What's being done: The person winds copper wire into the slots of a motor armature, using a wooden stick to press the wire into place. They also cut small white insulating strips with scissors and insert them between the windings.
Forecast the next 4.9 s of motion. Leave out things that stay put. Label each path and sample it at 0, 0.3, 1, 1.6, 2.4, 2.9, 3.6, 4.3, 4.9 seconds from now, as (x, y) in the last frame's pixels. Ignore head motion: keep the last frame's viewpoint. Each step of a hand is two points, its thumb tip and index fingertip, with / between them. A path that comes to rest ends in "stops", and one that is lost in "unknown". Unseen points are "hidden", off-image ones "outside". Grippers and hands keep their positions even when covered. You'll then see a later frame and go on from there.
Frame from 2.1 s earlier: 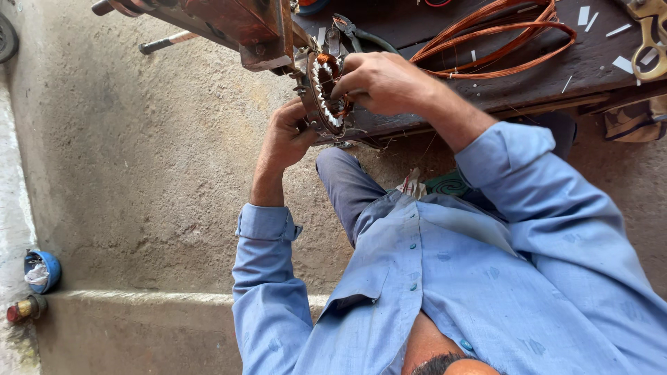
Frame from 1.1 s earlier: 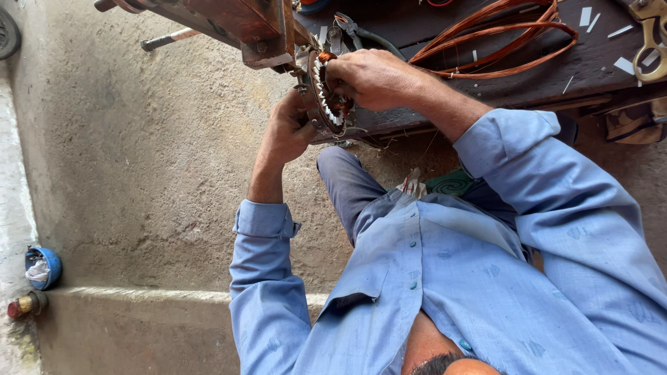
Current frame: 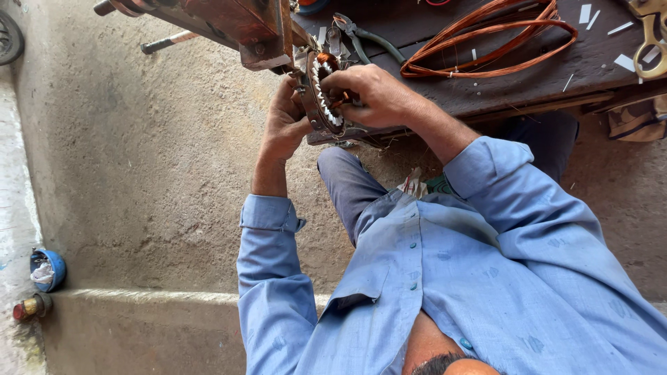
left hand: (324, 115)/(310, 77) (324, 112)/(311, 77) (323, 95)/(317, 83) (314, 101)/(313, 83) (330, 100)/(326, 85) (330, 103)/(328, 87) (325, 98)/(321, 85) (325, 104)/(323, 85) (304, 100)/(307, 92)
right hand: (344, 112)/(324, 87) (337, 95)/(325, 75) (339, 95)/(334, 80) (341, 89)/(343, 81) (344, 89)/(339, 81) (345, 92)/(339, 82) (344, 86)/(340, 79) (340, 80)/(342, 81) (336, 82)/(342, 82)

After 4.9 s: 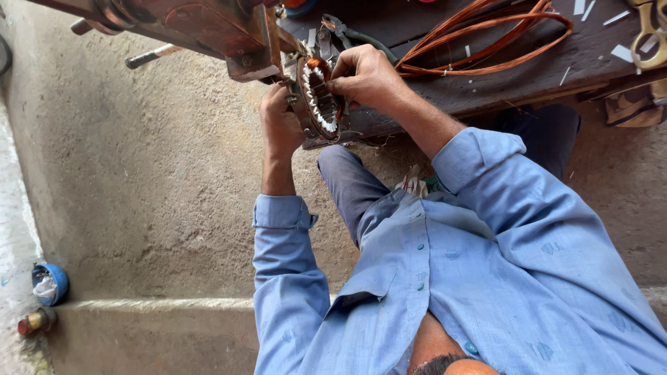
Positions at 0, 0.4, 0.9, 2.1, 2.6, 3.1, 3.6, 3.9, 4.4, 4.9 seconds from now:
left hand: (299, 104)/(302, 96) (304, 99)/(307, 94) (319, 110)/(309, 96) (306, 106)/(307, 98) (302, 111)/(304, 97) (310, 105)/(309, 96) (303, 101)/(302, 96) (297, 110)/(303, 106) (308, 120)/(315, 109) (317, 126)/(306, 128)

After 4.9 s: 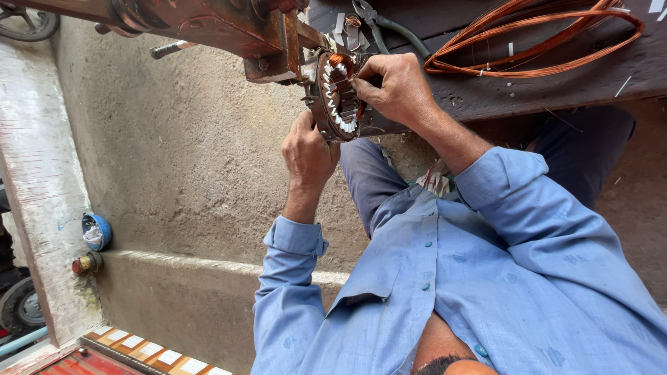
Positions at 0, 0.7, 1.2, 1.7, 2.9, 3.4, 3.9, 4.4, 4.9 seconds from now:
thin wooden stick: (350, 79) (351, 79) (350, 80) (351, 78) (353, 82) (352, 80) (353, 76) (355, 77) (418, 94)
left hand: (338, 122)/(327, 122) (332, 99)/(325, 91) (312, 89)/(324, 91) (313, 103)/(316, 94) (337, 99)/(330, 93) (332, 95)/(329, 93) (327, 92)/(328, 84) (328, 93)/(330, 82) (317, 123)/(322, 126)
right hand: (355, 82)/(360, 79) (352, 82)/(360, 81) (352, 84)/(359, 80) (354, 83)/(362, 80) (353, 83)/(360, 79) (351, 82)/(360, 82) (358, 80)/(363, 81) (357, 79)/(364, 83) (423, 107)/(430, 101)

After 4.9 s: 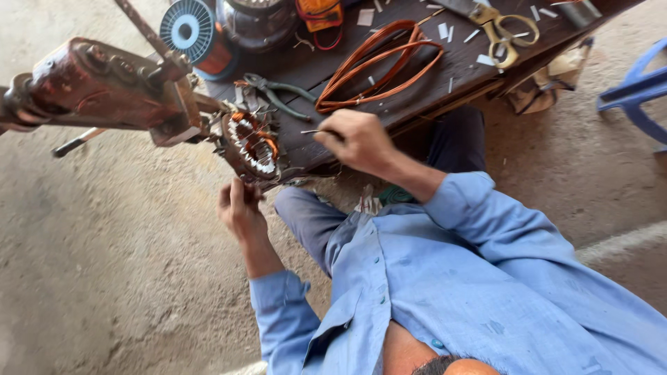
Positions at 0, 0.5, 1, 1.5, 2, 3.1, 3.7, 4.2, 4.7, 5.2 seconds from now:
large scissors with brass handles: (482, 14) (482, 14) (506, 44) (544, 123) (533, 115) (489, 128) (486, 130) (486, 128) (485, 127) (502, 121)
small white insulating paper piece: (486, 60) (486, 60) (486, 60) (486, 60) hidden (466, 61) (467, 52) (472, 55) (472, 55) (460, 43)
left hand: (235, 181)/(240, 184) (349, 193)/(349, 191) (463, 39)/(464, 14) (490, 36)/outside (503, 63)/(522, 39) (465, 61)/(471, 37) (468, 52)/(466, 38) (472, 56)/(470, 42) (471, 55)/(470, 41) (462, 45)/(460, 23)
right hand: (318, 136)/(323, 130) (502, 35)/(507, 29) (506, 80)/(521, 64) (516, 150)/(532, 154) (508, 141)/(509, 149) (476, 161)/(470, 161) (475, 160)/(468, 161) (468, 157)/(469, 160) (465, 155)/(468, 162) (491, 151)/(478, 154)

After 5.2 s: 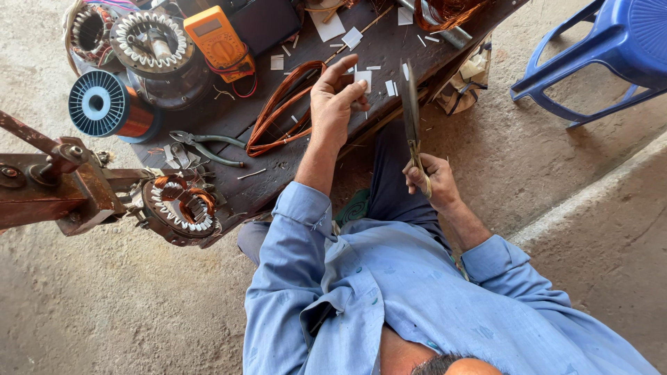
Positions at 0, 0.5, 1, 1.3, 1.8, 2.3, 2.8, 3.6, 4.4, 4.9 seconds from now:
large scissors with brass handles: (413, 144) (395, 152) (396, 153) (397, 153) (397, 152) (399, 141) (390, 145) (400, 148) stops
small white insulating paper piece: (363, 81) (371, 83) (370, 86) (370, 87) (369, 82) (368, 85) (374, 74) (375, 80) (379, 83) (380, 81)
left hand: (363, 84)/(357, 65) (372, 87)/(366, 72) (369, 87)/(365, 77) (371, 87)/(367, 77) (370, 84)/(367, 70) (370, 81)/(369, 63) (370, 62)/(366, 47) (372, 81)/(368, 67) (378, 85)/(374, 73) (379, 82)/(375, 71)
right hand: (412, 171)/(405, 173) (394, 178)/(388, 179) (390, 179)/(389, 180) (388, 179)/(390, 182) (389, 176)/(392, 181) (397, 165)/(392, 172) (391, 167)/(390, 171) (396, 172)/(397, 177) stops

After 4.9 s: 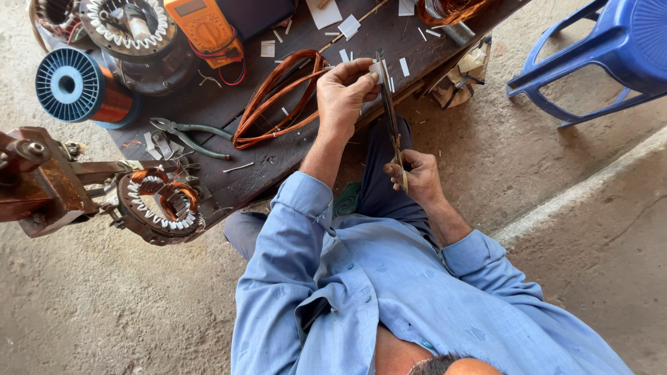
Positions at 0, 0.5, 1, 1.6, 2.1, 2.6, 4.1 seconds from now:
large scissors with brass handles: (396, 142) (392, 132) (394, 47) (374, 36) stops
small white insulating paper piece: (376, 73) (370, 72) (323, 179) (285, 227) (275, 230) (281, 227) hidden
left hand: (375, 75)/(371, 62) (370, 72)/(368, 61) (318, 183)/(325, 171) (284, 222)/(288, 212) (281, 232)/(290, 222) (284, 225)/(289, 217) (272, 234)/(271, 227)
right hand: (385, 167)/(392, 171) (385, 156)/(390, 163) (398, 82)/(413, 58) (288, 235)/(276, 230) (278, 237)/(267, 235) (282, 235)/(273, 227) (278, 237)/(272, 230)

